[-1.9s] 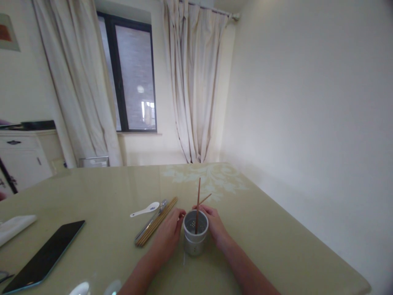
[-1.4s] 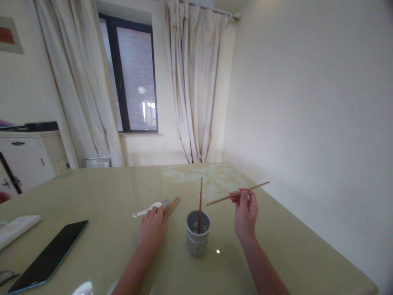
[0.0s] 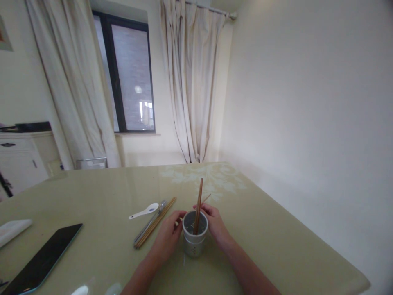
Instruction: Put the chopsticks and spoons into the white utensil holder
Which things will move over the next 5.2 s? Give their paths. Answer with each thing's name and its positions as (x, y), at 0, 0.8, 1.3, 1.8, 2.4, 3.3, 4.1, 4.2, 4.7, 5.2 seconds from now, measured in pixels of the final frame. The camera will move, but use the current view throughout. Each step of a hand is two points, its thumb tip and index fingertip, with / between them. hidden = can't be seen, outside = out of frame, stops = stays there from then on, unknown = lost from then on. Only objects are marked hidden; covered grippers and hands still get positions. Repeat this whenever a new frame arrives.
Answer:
light wooden chopstick: (200, 204) (213, 201) (203, 203) (202, 204) (202, 204) (202, 204) hidden hidden hidden hidden
light wooden chopstick: hidden (167, 209) (178, 215) (193, 208) (229, 198) (206, 203) stops
light wooden chopstick: hidden hidden hidden hidden (167, 209) (196, 205) (224, 197) (217, 200) (211, 208) (211, 208)
light wooden chopstick: hidden hidden hidden hidden hidden (162, 212) (169, 208) (168, 207) (191, 211) (244, 199)
left hand: (184, 221)/(189, 216) (158, 218)/(159, 221) (165, 221)/(167, 225) (182, 218)/(184, 220) (157, 217)/(157, 218) (185, 221)/(188, 219) (155, 218)/(155, 220) (156, 219)/(156, 222) (183, 219)/(186, 221) (152, 216)/(153, 214)
right hand: (196, 206)/(194, 213) (215, 195)/(211, 196) (204, 201)/(202, 210) (199, 204)/(197, 215) (237, 189)/(233, 189) (196, 206)/(195, 214) (231, 192)/(228, 191) (220, 196)/(217, 197) (198, 207)/(197, 215) (253, 190)/(245, 190)

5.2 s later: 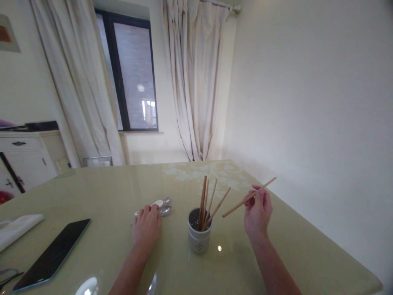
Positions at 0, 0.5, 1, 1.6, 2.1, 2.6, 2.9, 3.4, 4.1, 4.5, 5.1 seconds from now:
white ceramic spoon: (154, 205) (154, 205) (154, 205) (154, 205) (154, 205) (154, 205) (154, 205) (154, 205) (154, 205) (162, 209) (180, 212)
metal spoon: (164, 211) (166, 211) (186, 207) (242, 196) (217, 216) (209, 211) (203, 210) stops
long thin metal spoon: (166, 202) (166, 202) (166, 202) (166, 202) (166, 202) (166, 202) (166, 202) (171, 203) (233, 204) (214, 209) (211, 205)
light wooden chopstick: (249, 197) (213, 203) (213, 204) (213, 204) (213, 204) hidden hidden hidden hidden hidden hidden
left hand: (157, 213)/(158, 211) (158, 214)/(159, 214) (180, 211)/(185, 212) (181, 205)/(188, 203) (194, 213)/(199, 211) (196, 216)/(201, 213) (175, 206)/(177, 207) (161, 210)/(164, 213) (166, 207)/(170, 202) (155, 212)/(157, 214) (177, 208)/(169, 204)
right hand: (258, 188)/(250, 188) (222, 199)/(216, 202) (206, 202)/(204, 215) (247, 187)/(243, 191) (223, 200)/(221, 194) (212, 203)/(206, 203) (220, 197)/(212, 201) (217, 195)/(209, 203) (243, 198)/(235, 204) (218, 198)/(214, 206) (210, 204)/(202, 217)

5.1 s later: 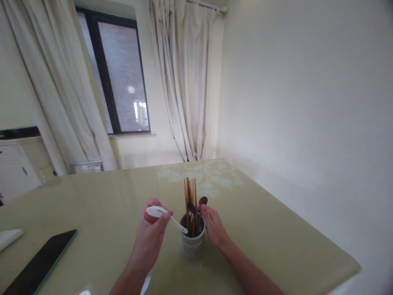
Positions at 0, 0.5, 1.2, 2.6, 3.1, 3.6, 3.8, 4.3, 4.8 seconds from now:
white utensil holder: (193, 238) (193, 238) (193, 238) (193, 238) (193, 238) (193, 238) (193, 238) (193, 235) (205, 210)
white ceramic spoon: (165, 216) (174, 215) (175, 214) (173, 213) (182, 215) (188, 225) stops
left hand: (169, 211)/(161, 207) (176, 209)/(168, 206) (175, 210)/(165, 202) (174, 209)/(174, 208) (184, 217)/(185, 211) (187, 217)/(188, 215) (182, 215)/(185, 208) (199, 244)/(192, 213) (187, 236)/(185, 211)
right hand: (202, 204)/(196, 218) (202, 204)/(200, 220) (202, 205)/(201, 220) (202, 205)/(201, 220) (201, 205)/(199, 220) (201, 205)/(201, 221) (201, 206)/(200, 221) (206, 203)/(200, 212) (198, 210)/(207, 198)

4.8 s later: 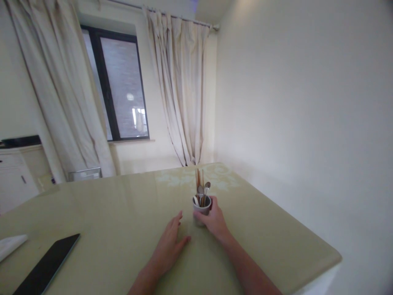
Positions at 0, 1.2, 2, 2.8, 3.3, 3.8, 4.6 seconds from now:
white utensil holder: (202, 211) (226, 199) (226, 199) (211, 204) (185, 235) (181, 243) (179, 249)
bunch of wooden chopsticks: (200, 184) (200, 184) (200, 184) (200, 184) (200, 184) (178, 209) (174, 214)
left hand: (186, 237)/(183, 214) (195, 244)/(204, 236) (184, 227)/(190, 214) (175, 216)/(178, 208) (171, 207)/(177, 204) (177, 213)/(178, 213) (180, 217)/(183, 214)
right hand: (196, 212)/(204, 200) (171, 248)/(178, 235) (207, 198)/(208, 195) (205, 203)/(214, 195) (182, 258)/(180, 216) (184, 261)/(176, 216) (181, 266)/(174, 219)

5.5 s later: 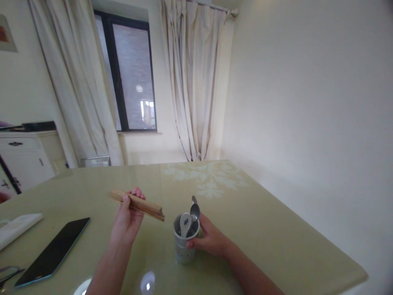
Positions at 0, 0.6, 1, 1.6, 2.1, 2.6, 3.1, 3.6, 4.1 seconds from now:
metal spoon: (195, 214) (195, 214) (195, 214) (195, 214) (163, 202) (148, 219) (150, 214) (155, 204) (155, 204)
long thin metal spoon: (195, 202) (195, 202) (195, 202) (195, 202) (195, 202) (189, 209) (200, 201) (192, 193) (184, 199)
bunch of wooden chopsticks: (138, 205) (155, 230) (157, 230) (160, 226) stops
left hand: (130, 194)/(135, 194) (159, 206)/(157, 210) (161, 208)/(159, 201) (178, 202)/(182, 201) (156, 194)/(155, 195) (149, 203)/(151, 205) (155, 197)/(156, 193) (183, 208)/(187, 200) (179, 204)/(182, 204)
right hand: (186, 250)/(183, 218) (187, 248)/(184, 220) (187, 248)/(184, 220) (184, 249)/(182, 214) (183, 249)/(183, 224) (201, 234)/(195, 216) (231, 197)/(213, 189) (223, 205)/(201, 193) (221, 210)/(197, 198)

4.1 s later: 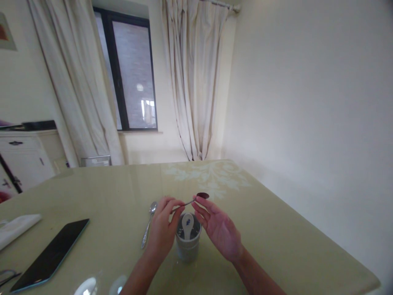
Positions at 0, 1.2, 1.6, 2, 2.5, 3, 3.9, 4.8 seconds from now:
white utensil holder: (188, 240) (188, 240) (188, 240) (188, 240) (188, 240) (189, 242) (194, 223) (187, 216)
white ceramic spoon: (187, 225) (187, 225) (189, 231) (192, 232) (174, 213) (144, 211) stops
long thin metal spoon: (187, 203) (152, 219) (158, 214) stops
left hand: (181, 205)/(183, 205) (150, 213)/(151, 216) (180, 205)/(181, 206) (189, 220)/(191, 217) (170, 200)/(169, 200) (141, 205)/(144, 205) (156, 263)/(160, 225) (165, 247)/(167, 218)
right hand: (225, 213)/(200, 199) (203, 231)/(189, 219) (195, 239)/(187, 222) (196, 239)/(189, 218) (196, 233)/(192, 216) (189, 264)/(188, 213) (189, 231)/(194, 200) (181, 222)/(187, 199)

